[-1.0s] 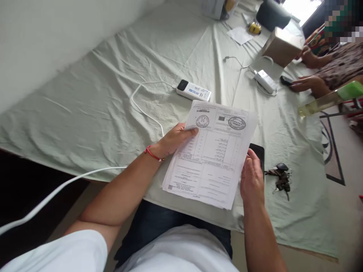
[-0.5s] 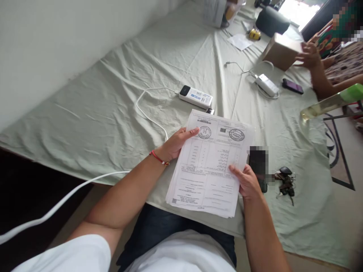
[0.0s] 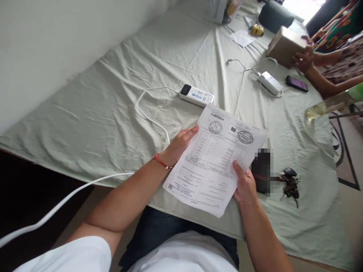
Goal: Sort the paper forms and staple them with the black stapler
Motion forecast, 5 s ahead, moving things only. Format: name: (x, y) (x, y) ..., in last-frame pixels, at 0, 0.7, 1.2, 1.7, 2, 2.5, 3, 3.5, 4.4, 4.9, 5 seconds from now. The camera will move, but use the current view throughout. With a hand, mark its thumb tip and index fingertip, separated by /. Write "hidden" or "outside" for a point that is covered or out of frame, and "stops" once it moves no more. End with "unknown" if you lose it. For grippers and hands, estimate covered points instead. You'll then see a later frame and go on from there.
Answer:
stack of printed paper forms: (214, 160) (235, 145) (261, 141) (231, 176) (219, 193) (208, 191) (204, 183) (204, 184) stops
left hand: (201, 124)/(209, 134) (208, 134)/(210, 141) (208, 161)/(212, 149) (201, 163)/(205, 163) (209, 139)/(210, 145) (204, 139)/(203, 148) (193, 130)/(191, 138) unknown
right hand: (234, 160)/(233, 155) (251, 158)/(251, 152) (253, 170)/(259, 151) (245, 181)/(243, 173) (236, 191)/(231, 185) (246, 164)/(241, 158) (239, 153)/(234, 151) (240, 154)/(233, 155) (239, 155)/(232, 155) (238, 154)/(232, 158) (239, 154)/(234, 160)

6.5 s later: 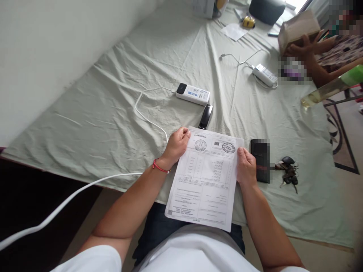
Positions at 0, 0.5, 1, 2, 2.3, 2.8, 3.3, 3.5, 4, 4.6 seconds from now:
stack of printed paper forms: (205, 177) (205, 178) (205, 178) (206, 182) (207, 182) (207, 183) (208, 185) (207, 186) stops
black stapler: (206, 116) (206, 116) (206, 116) (206, 116) (206, 116) (203, 119) (202, 122) (201, 123) stops
left hand: (192, 132)/(191, 136) (191, 132)/(190, 140) (193, 132)/(192, 136) (192, 136)/(191, 143) (191, 137)/(192, 143) (191, 137)/(193, 143) (191, 137)/(194, 143) (191, 138)/(194, 144) (191, 139)/(195, 145) (191, 141)/(190, 147)
right hand: (238, 147)/(234, 155) (238, 147)/(233, 154) (239, 147)/(234, 156) (238, 146)/(236, 140) (209, 125)/(207, 112) (202, 126)/(197, 118) (199, 131)/(195, 120) (198, 131)/(196, 120) (200, 132)/(196, 122) (201, 132)/(196, 121)

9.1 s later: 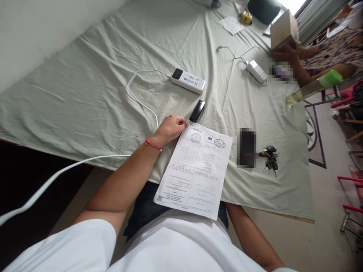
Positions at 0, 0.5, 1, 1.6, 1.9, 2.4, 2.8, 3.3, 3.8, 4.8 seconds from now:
stack of printed paper forms: (196, 169) (197, 169) (197, 169) (192, 172) (198, 160) (200, 136) (197, 135) (207, 134) (204, 134) (203, 134)
left hand: (187, 125)/(187, 130) (187, 125)/(187, 130) (187, 125)/(187, 130) (192, 127)/(188, 128) (189, 115)/(183, 118) (182, 111)/(183, 114) (185, 110)/(183, 110) (183, 110)/(183, 111) (184, 107)/(181, 110) (180, 102)/(180, 108)

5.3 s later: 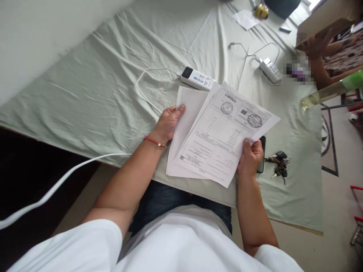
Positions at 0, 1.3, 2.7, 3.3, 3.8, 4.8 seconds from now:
stack of printed paper forms: (218, 136) (208, 141) (207, 144) (206, 145) (210, 142) (205, 146)
left hand: (189, 103)/(187, 109) (196, 113)/(193, 111) (191, 105)/(190, 115) (192, 105)/(190, 117) (186, 101)/(186, 112) unknown
right hand: (246, 139)/(248, 139) (236, 139)/(241, 133) (229, 142)/(230, 139) (228, 143)/(232, 135) (233, 141)/(234, 137) (230, 142)/(231, 138)

